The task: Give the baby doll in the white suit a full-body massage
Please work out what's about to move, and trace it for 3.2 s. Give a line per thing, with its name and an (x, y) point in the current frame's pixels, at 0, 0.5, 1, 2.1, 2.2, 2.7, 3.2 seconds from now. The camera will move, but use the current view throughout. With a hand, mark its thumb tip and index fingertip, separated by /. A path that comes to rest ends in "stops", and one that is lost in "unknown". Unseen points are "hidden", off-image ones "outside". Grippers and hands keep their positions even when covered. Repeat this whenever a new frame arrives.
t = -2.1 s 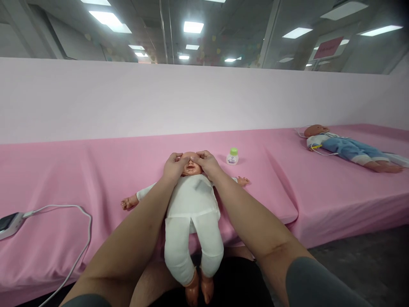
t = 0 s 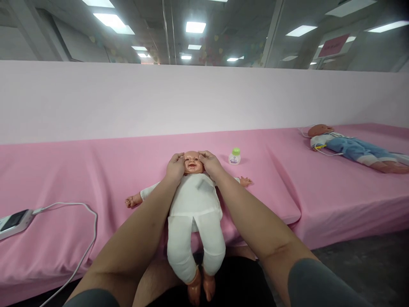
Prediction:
left hand: (185, 157)/(185, 154) (194, 167)/(186, 152) (188, 159)/(185, 151) (185, 156)/(185, 152) (184, 155)/(186, 153) (192, 164)/(184, 152) (187, 158)/(185, 152)
right hand: (197, 154)/(197, 153) (191, 169)/(202, 149) (197, 157)/(196, 152) (197, 156)/(194, 152) (198, 154)/(194, 152) (193, 164)/(197, 150) (198, 154)/(195, 151)

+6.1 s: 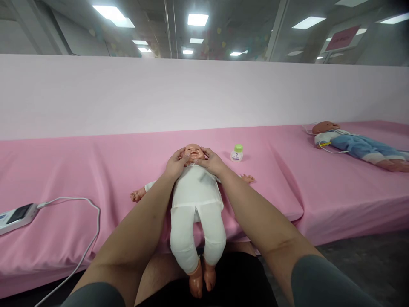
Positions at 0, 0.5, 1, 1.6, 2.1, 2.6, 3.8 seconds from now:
right hand: (194, 161)/(198, 148) (199, 152)/(198, 146) (194, 158)/(198, 147) (199, 152)/(198, 147) (198, 152)/(197, 148) (196, 155)/(197, 150) (237, 151)/(234, 141)

